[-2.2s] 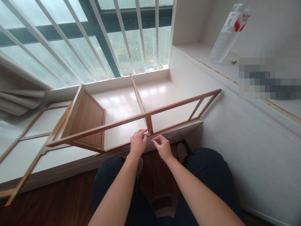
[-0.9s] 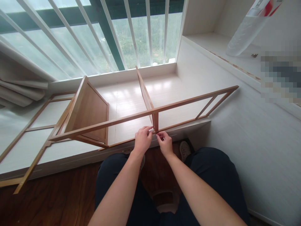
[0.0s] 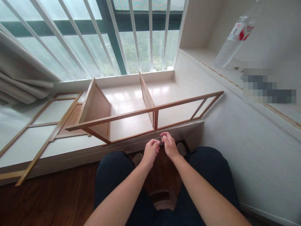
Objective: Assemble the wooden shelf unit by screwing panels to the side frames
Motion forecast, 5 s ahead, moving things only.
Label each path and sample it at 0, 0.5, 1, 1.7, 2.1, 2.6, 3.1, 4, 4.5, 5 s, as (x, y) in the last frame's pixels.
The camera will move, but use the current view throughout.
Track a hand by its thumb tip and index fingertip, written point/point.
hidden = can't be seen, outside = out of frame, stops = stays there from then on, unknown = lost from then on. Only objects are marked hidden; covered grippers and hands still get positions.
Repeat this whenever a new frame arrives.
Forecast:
silver L-shaped hex key: hidden (170, 147) (164, 139) (158, 137) stops
left hand: (159, 144)/(160, 144) (172, 146)/(172, 152) (164, 138)/(165, 141) (159, 135)/(158, 136) stops
right hand: (164, 136)/(161, 137) (168, 139)/(166, 138) (165, 142)/(165, 143) (160, 140)/(160, 142) (158, 139)/(159, 142) (159, 139)/(159, 141) (159, 138)/(159, 141) (160, 137)/(160, 141) (158, 142)/(160, 141) (159, 137)/(159, 141)

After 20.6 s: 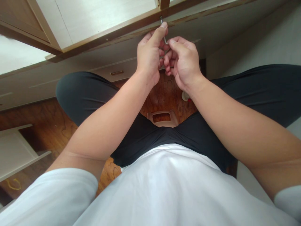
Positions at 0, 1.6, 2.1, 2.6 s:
left hand: (168, 15)/(165, 39) (165, 24)/(172, 31) (165, 22)/(170, 29) (165, 23)/(169, 34)

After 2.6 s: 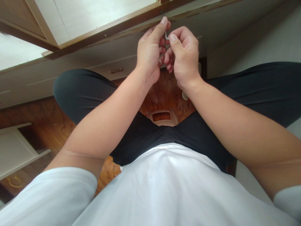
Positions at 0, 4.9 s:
right hand: (165, 27)/(169, 47) (168, 32)/(173, 41)

